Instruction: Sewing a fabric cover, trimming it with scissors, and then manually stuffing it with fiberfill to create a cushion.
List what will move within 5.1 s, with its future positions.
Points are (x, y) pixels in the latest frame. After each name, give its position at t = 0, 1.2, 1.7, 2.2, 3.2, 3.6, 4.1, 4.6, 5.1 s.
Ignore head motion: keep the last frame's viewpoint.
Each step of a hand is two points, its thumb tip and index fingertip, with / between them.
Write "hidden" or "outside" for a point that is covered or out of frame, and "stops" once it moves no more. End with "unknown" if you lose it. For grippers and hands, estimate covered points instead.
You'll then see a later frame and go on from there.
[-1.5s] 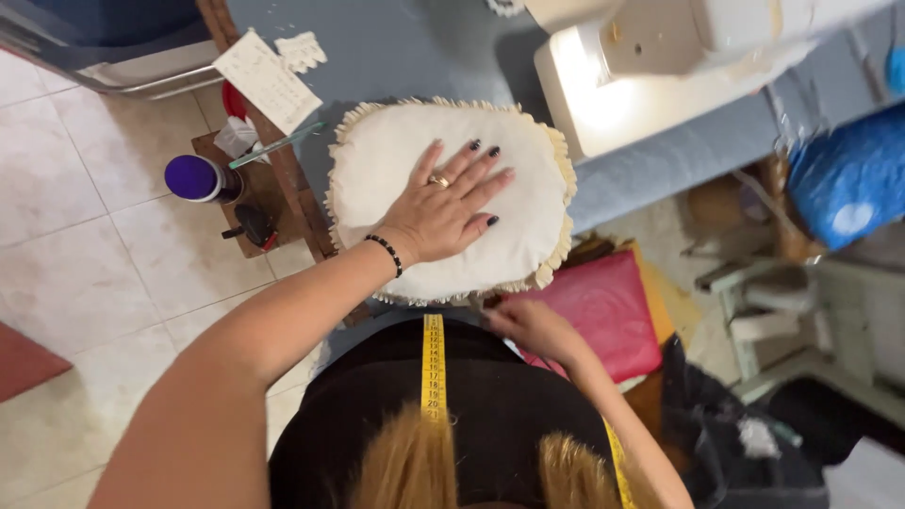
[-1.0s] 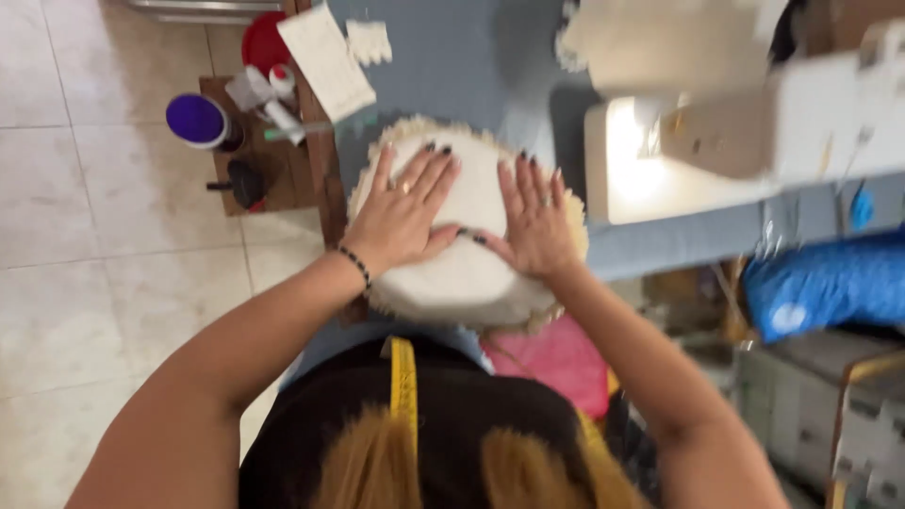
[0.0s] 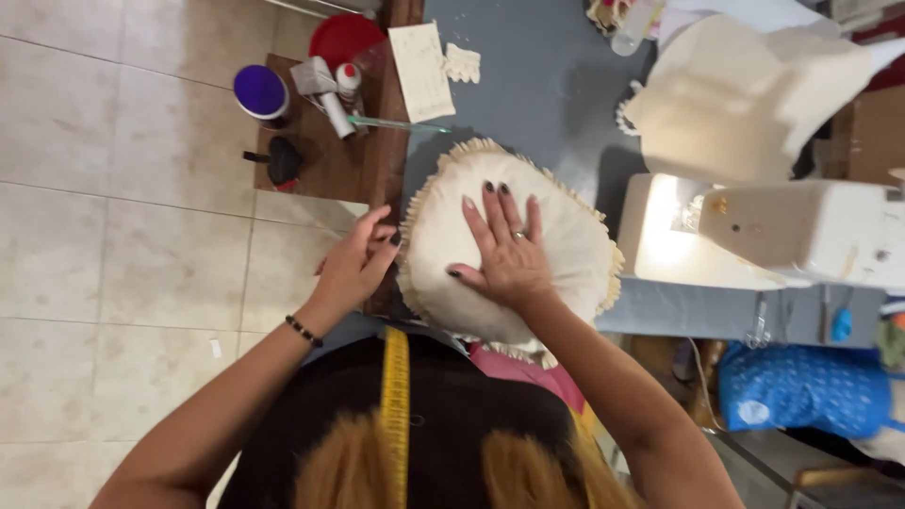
cream ruffled cushion: (506, 249) (613, 159) (382, 237) (466, 505) (477, 424) (494, 284) (509, 244) (505, 250) (486, 247)
left hand: (395, 238)/(382, 201) (459, 175)/(456, 23) (362, 306)/(450, 209) (554, 434)/(585, 396) (549, 333)/(564, 308) (459, 155)/(453, 178) (567, 291)/(597, 246) (562, 296)/(577, 247) (545, 294)/(567, 251)
right hand: (442, 269)/(460, 196) (737, 226)/(772, 177) (507, 290)/(519, 243) (589, 313)/(559, 278) (587, 482)/(606, 471) (608, 339)/(630, 272) (596, 242)/(593, 232) (591, 239)/(588, 232) (557, 228)/(572, 225)

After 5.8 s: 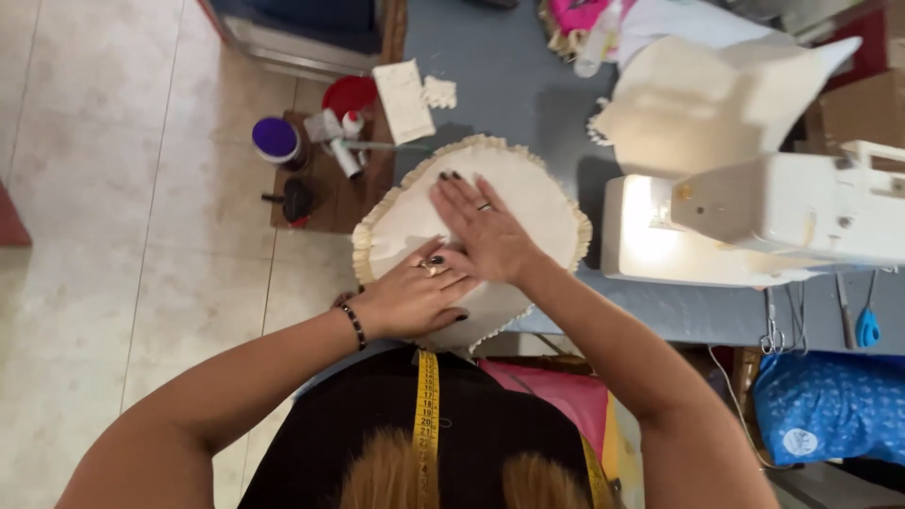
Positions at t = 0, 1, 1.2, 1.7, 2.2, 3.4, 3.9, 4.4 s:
cream ruffled cushion: (471, 238) (467, 227) (471, 232) (474, 237) (470, 243) (519, 208) (493, 259) (490, 269)
left hand: (464, 314)/(475, 279) (422, 290)/(409, 276) (434, 268)/(424, 265) (415, 288)/(398, 280) (344, 226)/(343, 218) (429, 224)/(422, 128) (427, 274)/(410, 198) (504, 214)/(510, 209)
right hand: (432, 258)/(429, 192) (409, 275)/(415, 209) (415, 268)/(419, 211) (442, 264)/(445, 203) (434, 254)/(445, 210) (602, 280)/(574, 260) (566, 298)/(571, 272) (550, 234)/(550, 204)

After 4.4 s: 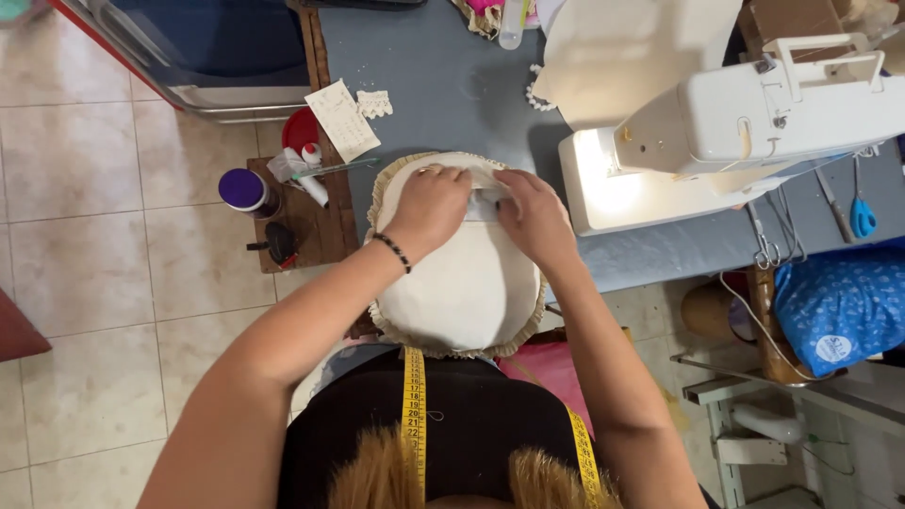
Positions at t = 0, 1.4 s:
cream ruffled cushion: (458, 254) (478, 244)
left hand: (459, 199)/(463, 193) (427, 299)/(429, 250)
right hand: (504, 205)/(496, 178) (535, 215)/(524, 201)

